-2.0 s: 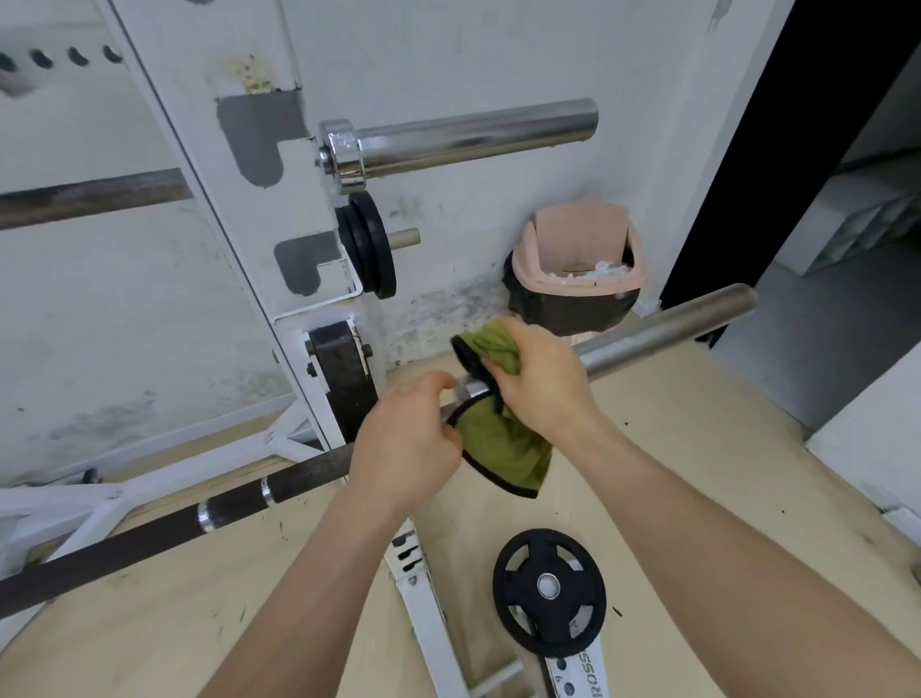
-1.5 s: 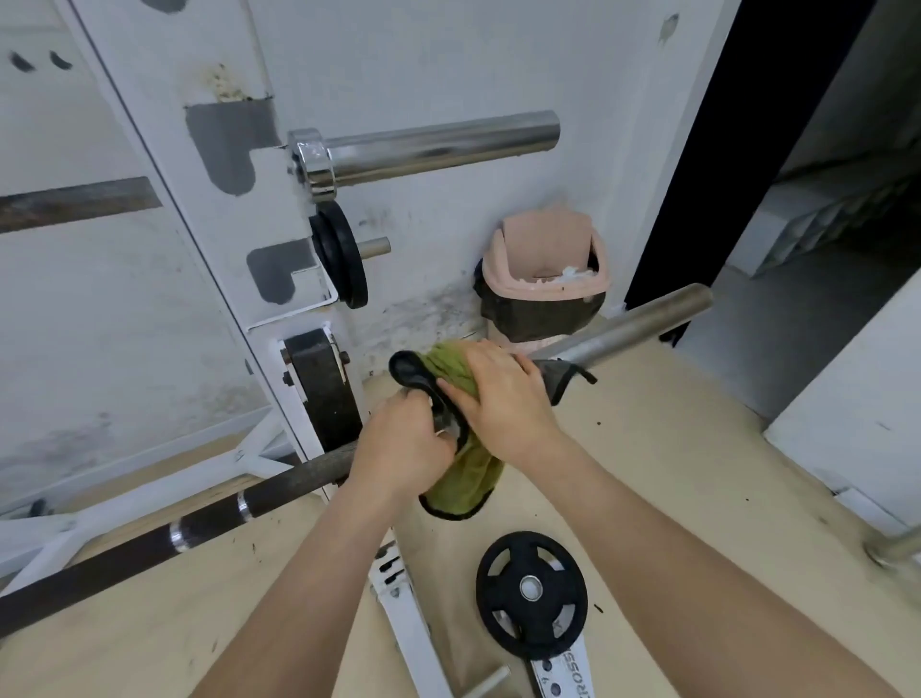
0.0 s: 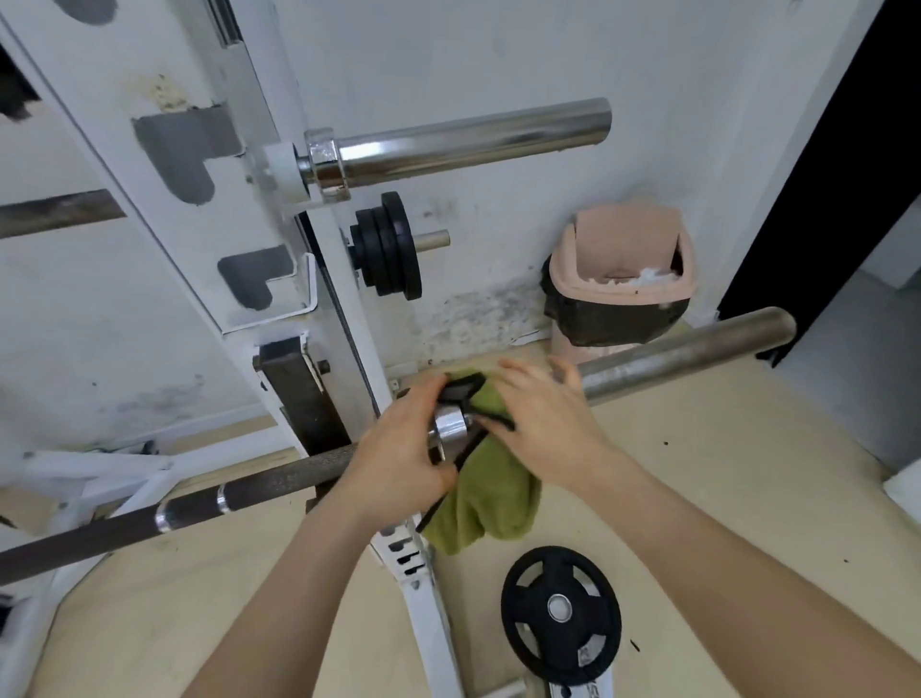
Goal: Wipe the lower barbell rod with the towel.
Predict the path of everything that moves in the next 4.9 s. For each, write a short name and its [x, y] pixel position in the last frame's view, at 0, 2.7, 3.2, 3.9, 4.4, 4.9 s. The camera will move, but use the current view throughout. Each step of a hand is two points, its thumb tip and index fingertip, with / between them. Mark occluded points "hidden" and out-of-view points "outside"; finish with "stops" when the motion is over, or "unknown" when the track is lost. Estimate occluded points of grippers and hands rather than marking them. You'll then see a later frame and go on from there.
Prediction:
green and gray towel: [486, 475] [711, 360] [695, 372] [590, 448] [613, 417] [729, 312]
left hand: [461, 457]/[462, 378] [592, 356]/[562, 393] [598, 355]/[562, 390] [581, 378]/[577, 362] [518, 394]/[520, 390] [472, 440]/[481, 407]
right hand: [472, 414]/[480, 376] [784, 340]/[754, 336] [741, 328]/[714, 336] [684, 360]/[647, 365] [589, 370]/[565, 387] [665, 344]/[698, 338]

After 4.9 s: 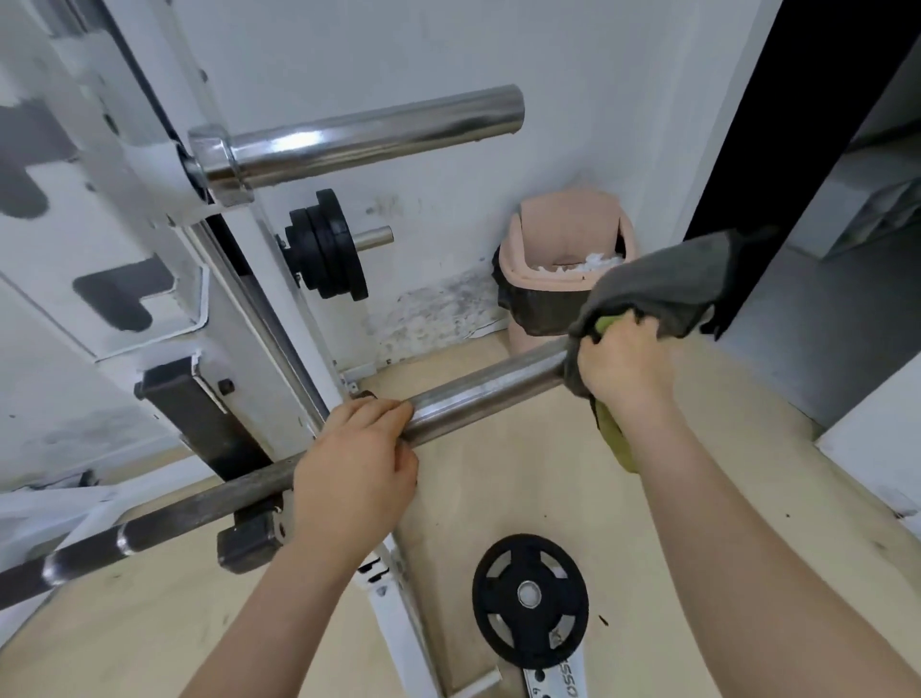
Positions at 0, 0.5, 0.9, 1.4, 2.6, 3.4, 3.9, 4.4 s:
green and gray towel: [648, 295] [474, 449] [485, 399] [531, 387] [671, 362] [575, 396] [383, 532] [141, 599]
left hand: [399, 448]/[408, 411] [401, 436]/[381, 380] [408, 461]/[381, 387] [390, 368]/[390, 399] [511, 344]/[489, 379] [520, 343]/[493, 375] [424, 404]/[418, 406] [92, 561]/[130, 498]
right hand: [590, 331]/[622, 322] [459, 394]/[454, 328] [401, 445]/[379, 394] [431, 449]/[414, 389] [643, 362]/[633, 307] [604, 360]/[581, 334] [403, 461]/[389, 432] [141, 534]/[105, 534]

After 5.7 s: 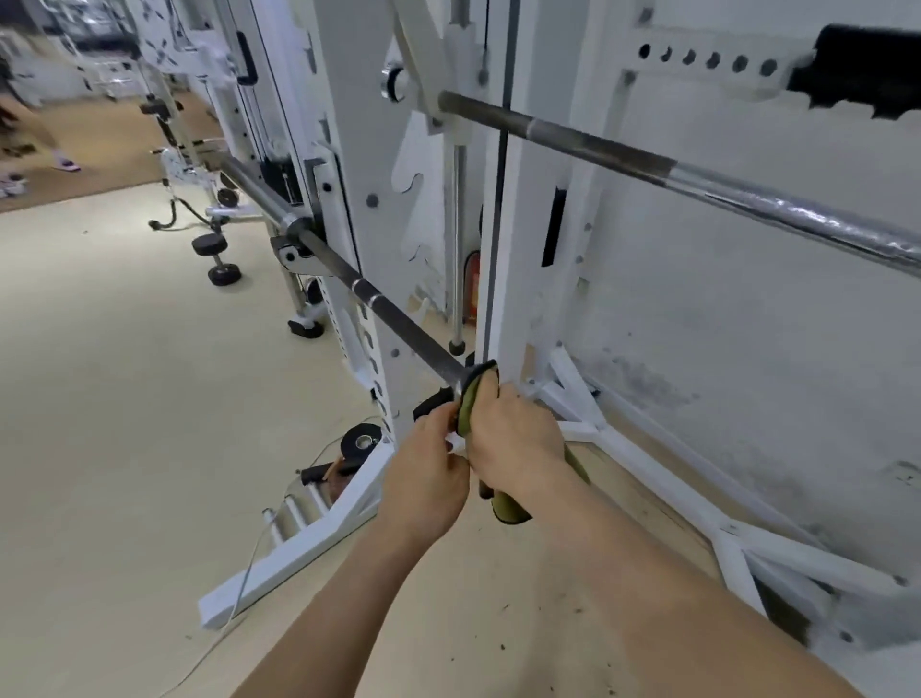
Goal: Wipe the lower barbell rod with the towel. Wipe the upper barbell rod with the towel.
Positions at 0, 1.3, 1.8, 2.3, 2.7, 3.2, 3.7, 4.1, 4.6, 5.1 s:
green and gray towel: [482, 425] [190, 63] [253, 240] [280, 245] [285, 246] [269, 222] [278, 224] [258, 200] [234, 180] [239, 180]
left hand: [451, 455]/[469, 406] [154, 35]/[165, 25] [258, 222]/[267, 207] [276, 235]/[298, 211] [291, 240]/[301, 220] [263, 218]/[279, 199] [272, 215]/[282, 191] [281, 190]/[290, 207] [245, 153]/[241, 165] [265, 172]/[262, 185]
right hand: [475, 423]/[492, 370] [181, 74]/[212, 17] [275, 194]/[278, 195] [290, 243]/[314, 201] [287, 234]/[298, 189] [266, 227]/[291, 189] [262, 217]/[285, 208] [255, 221]/[285, 217] [283, 231]/[291, 198] [279, 232]/[292, 195]

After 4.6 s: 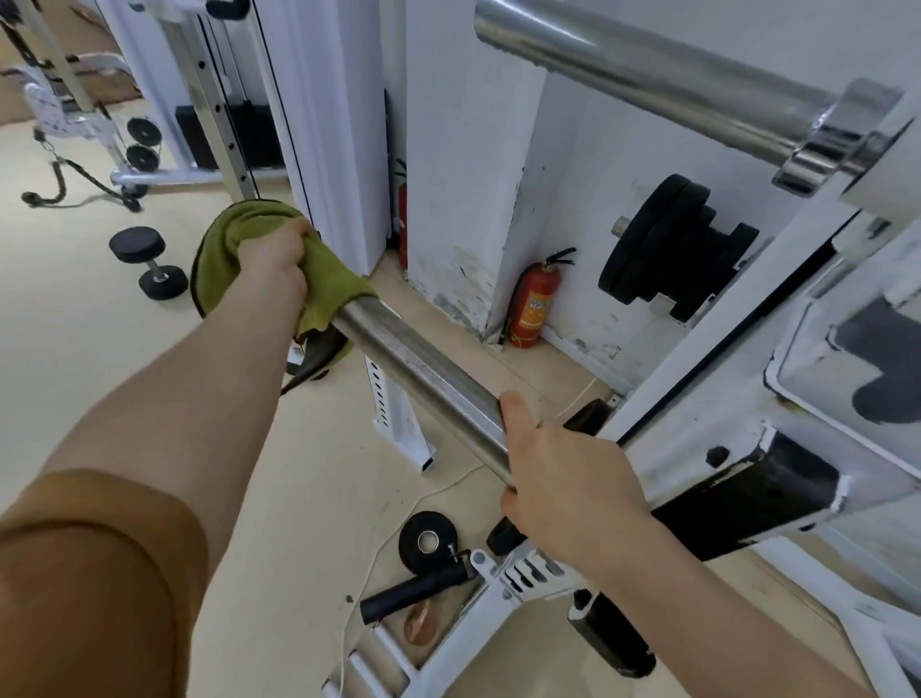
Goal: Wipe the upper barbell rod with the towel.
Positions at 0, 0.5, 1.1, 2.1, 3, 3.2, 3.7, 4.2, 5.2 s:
green and gray towel: [295, 273] [347, 315] [397, 402] [444, 430] [461, 472] [580, 563] [522, 488] [580, 577] [486, 499]
left hand: [317, 217]/[302, 237] [411, 298]/[394, 315] [495, 397]/[484, 391] [541, 434]/[529, 429] [485, 440]/[483, 437] [681, 525]/[649, 531] [661, 513]/[618, 546] [643, 474]/[583, 532] [527, 404]/[519, 421]
right hand: [504, 468]/[507, 383] [496, 473]/[504, 372] [484, 463]/[518, 414] [556, 530]/[562, 425] [694, 594]/[679, 570] [653, 603]/[717, 640] [660, 600]/[704, 618] [662, 602]/[714, 629] [507, 416]/[550, 358]

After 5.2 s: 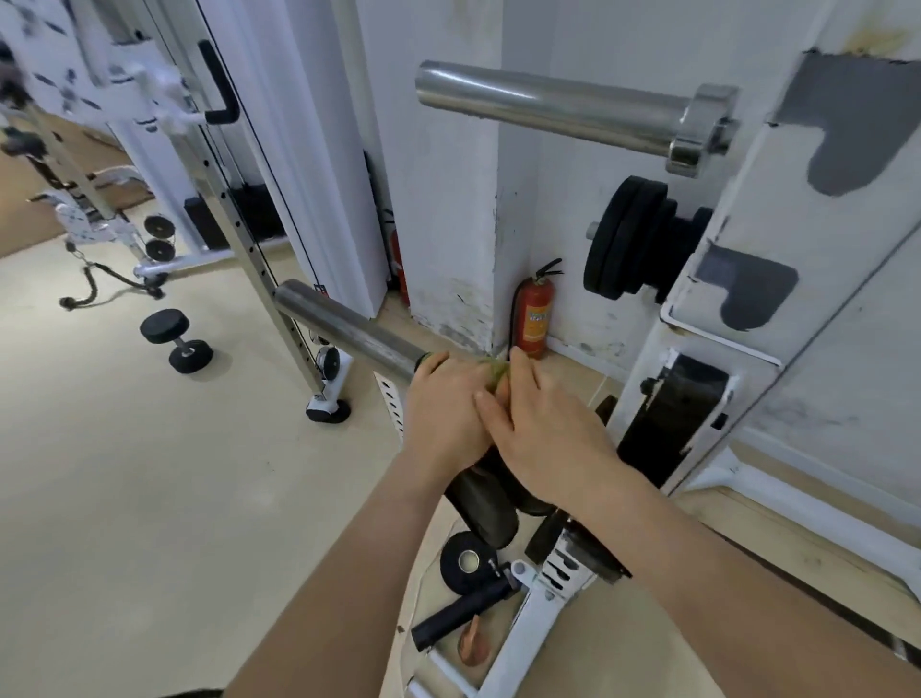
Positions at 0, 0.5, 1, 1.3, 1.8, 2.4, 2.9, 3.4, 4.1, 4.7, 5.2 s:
green and gray towel: [482, 468] [328, 349] [353, 386] [471, 462] [511, 551] outside hidden hidden outside hidden hidden
left hand: [502, 382]/[500, 400] [311, 269]/[320, 293] [326, 315]/[348, 310] [416, 382]/[458, 376] [514, 473]/[543, 477] outside unknown
right hand: [481, 389]/[513, 341] [469, 434]/[495, 407] [465, 431]/[494, 413] [437, 410]/[485, 394] [524, 416]/[504, 414] outside unknown

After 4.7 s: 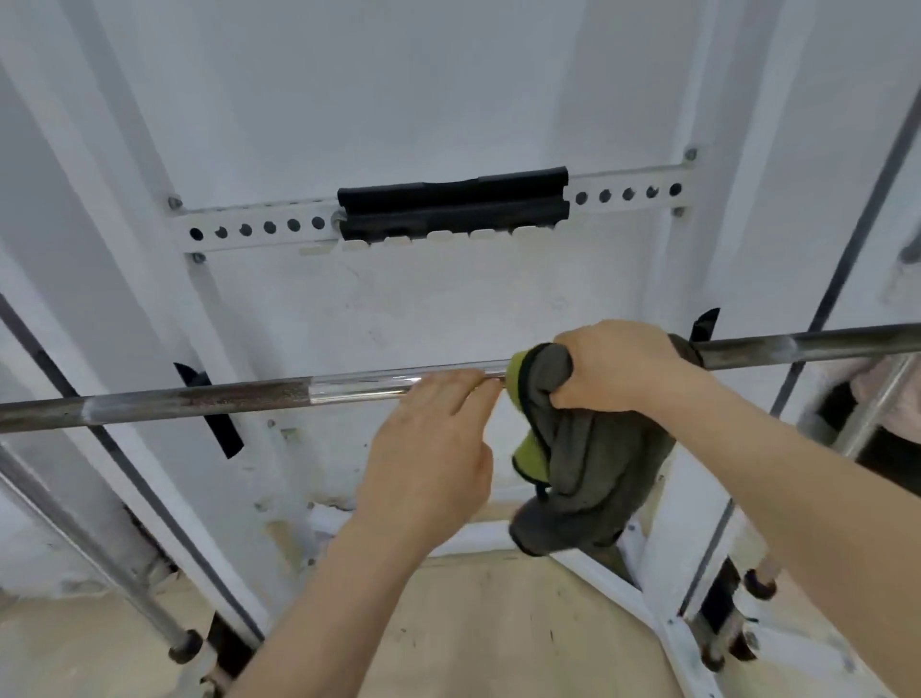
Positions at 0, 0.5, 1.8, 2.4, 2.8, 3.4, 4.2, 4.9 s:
green and gray towel: [593, 439] [552, 452] [389, 427] [335, 433] [325, 494] [147, 469] [197, 457] [68, 471]
left hand: [458, 446]/[487, 391] [580, 409]/[568, 321] [443, 334]/[407, 377] [187, 417]/[207, 358] [255, 416]/[281, 359] [296, 435]/[293, 350] [380, 403]/[377, 374] [145, 377]/[140, 412]
right hand: [543, 389]/[559, 372] [608, 333]/[591, 328] [579, 321]/[569, 329] [237, 406]/[273, 400] [298, 415]/[363, 393] [314, 368]/[334, 339] [387, 346]/[410, 383] [190, 372]/[220, 398]

